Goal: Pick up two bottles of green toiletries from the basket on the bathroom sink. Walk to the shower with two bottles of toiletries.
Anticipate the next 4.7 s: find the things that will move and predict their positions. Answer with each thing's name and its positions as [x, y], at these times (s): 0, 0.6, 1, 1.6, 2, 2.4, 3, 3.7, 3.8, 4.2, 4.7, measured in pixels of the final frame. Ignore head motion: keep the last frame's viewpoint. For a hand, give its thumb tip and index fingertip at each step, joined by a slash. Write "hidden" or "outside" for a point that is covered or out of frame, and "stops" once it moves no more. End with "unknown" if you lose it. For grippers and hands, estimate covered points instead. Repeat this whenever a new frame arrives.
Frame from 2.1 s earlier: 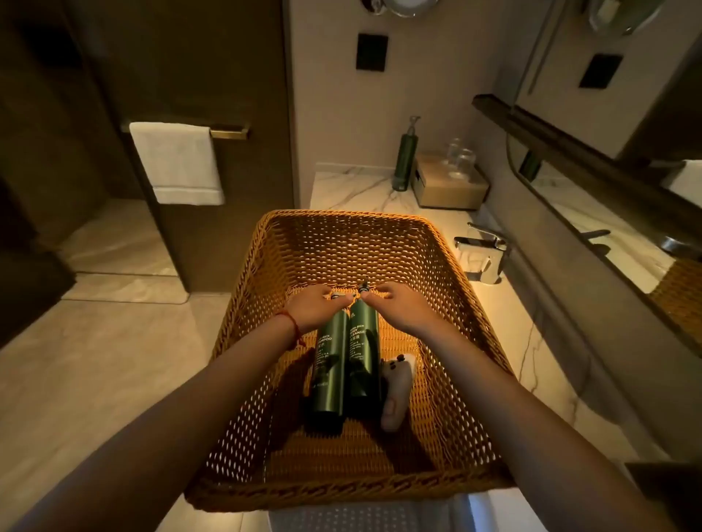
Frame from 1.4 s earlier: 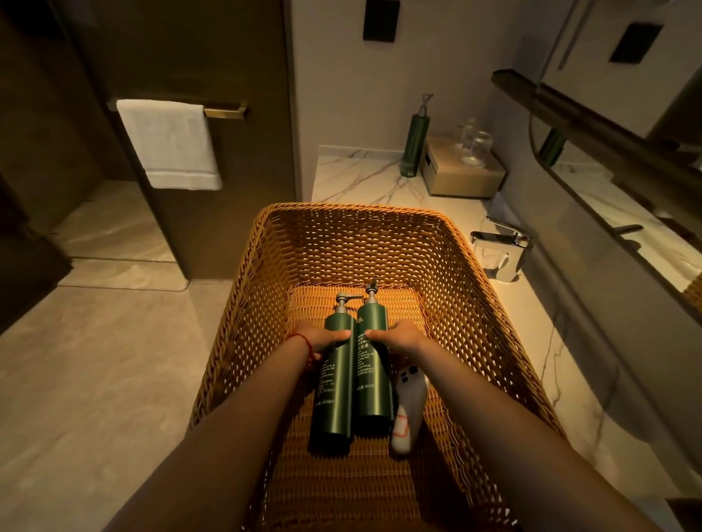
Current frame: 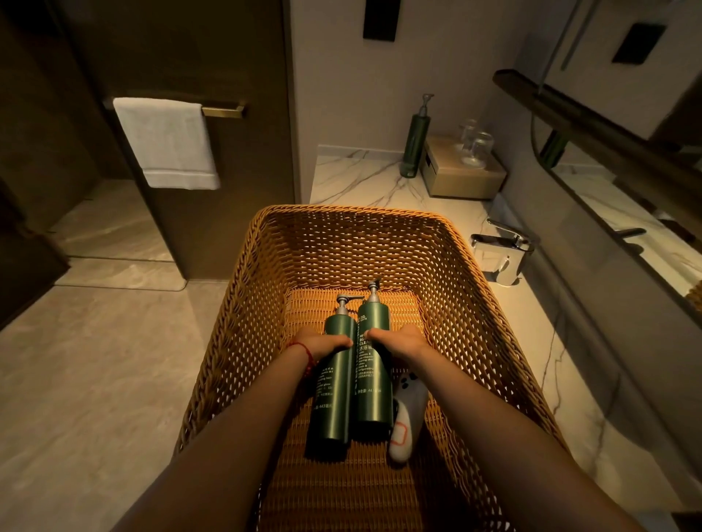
green shampoo pump bottle: [335, 376] [333, 331] [333, 315] [336, 306] [322, 289] [196, 259] outside outside outside outside outside
green body cleanser pump bottle: [374, 362] [373, 321] [375, 309] [384, 306] [383, 280] [328, 256] outside outside outside outside outside
left hand: [355, 343]/[332, 343] [350, 304]/[335, 304] [347, 286]/[330, 282] [345, 271]/[334, 265] [332, 251]/[317, 235] [228, 212]/[199, 188] outside outside outside outside outside
right hand: [363, 335]/[375, 340] [367, 303]/[371, 307] [382, 279]/[382, 280] [375, 262]/[378, 256] [372, 229]/[375, 222] [333, 194]/[337, 187] outside outside outside outside outside

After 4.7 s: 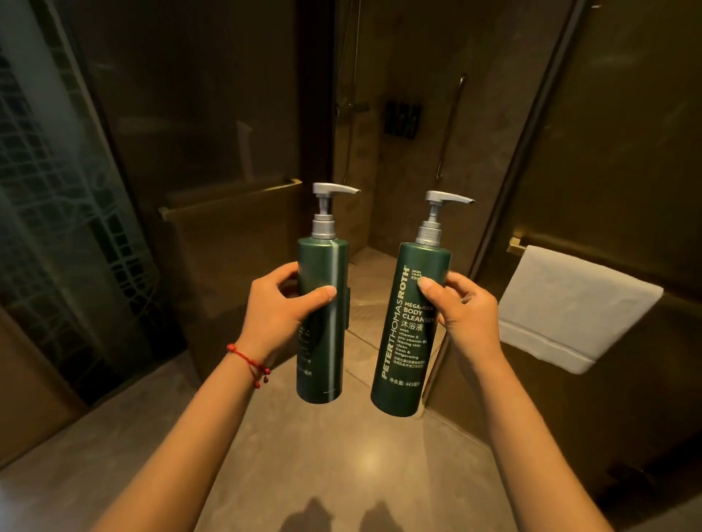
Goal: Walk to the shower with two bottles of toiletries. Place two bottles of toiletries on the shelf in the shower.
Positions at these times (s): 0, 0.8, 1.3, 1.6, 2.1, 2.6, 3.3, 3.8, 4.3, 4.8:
green shampoo pump bottle: [321, 303] [386, 167] [406, 141] [406, 117] [402, 105] [378, 93] [327, 56] [303, 56] stops
green body cleanser pump bottle: [412, 313] [428, 172] [438, 143] [435, 120] [424, 108] [389, 92] [340, 54] [315, 56] stops
left hand: [333, 288]/[324, 263] [392, 160]/[390, 150] [410, 138]/[409, 130] [411, 112]/[409, 108] [405, 101]/[402, 97] [380, 89]/[373, 85] [330, 49]/[323, 44] [304, 49]/[300, 43] [303, 50]/[298, 43] [306, 64]/[297, 54]
right hand: [419, 279]/[424, 268] [431, 159]/[435, 154] [441, 133]/[444, 130] [438, 111]/[440, 109] [426, 99]/[426, 97] [387, 86]/[388, 81] [341, 43]/[340, 41] [315, 45]/[312, 42] [314, 50]/[312, 43] [314, 65]/[314, 56]

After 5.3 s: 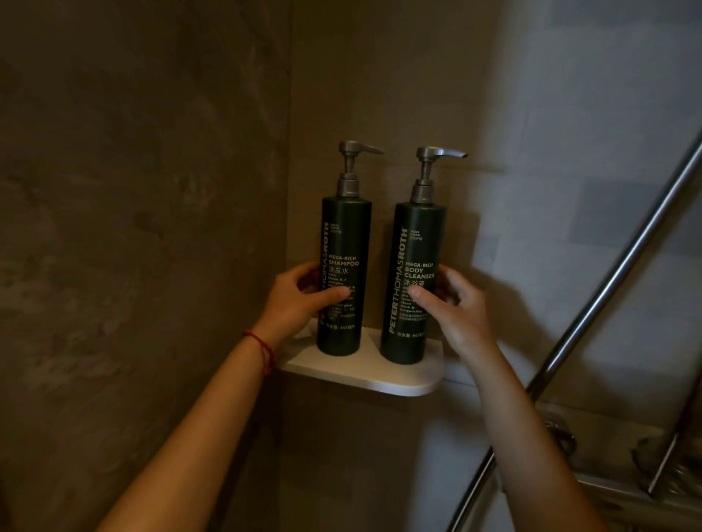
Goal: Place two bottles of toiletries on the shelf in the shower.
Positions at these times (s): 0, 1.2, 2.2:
green body cleanser pump bottle: [414, 265] [403, 260] [395, 262]
right hand: [411, 294]/[417, 266] [395, 287]/[415, 260] [389, 289]/[404, 259]

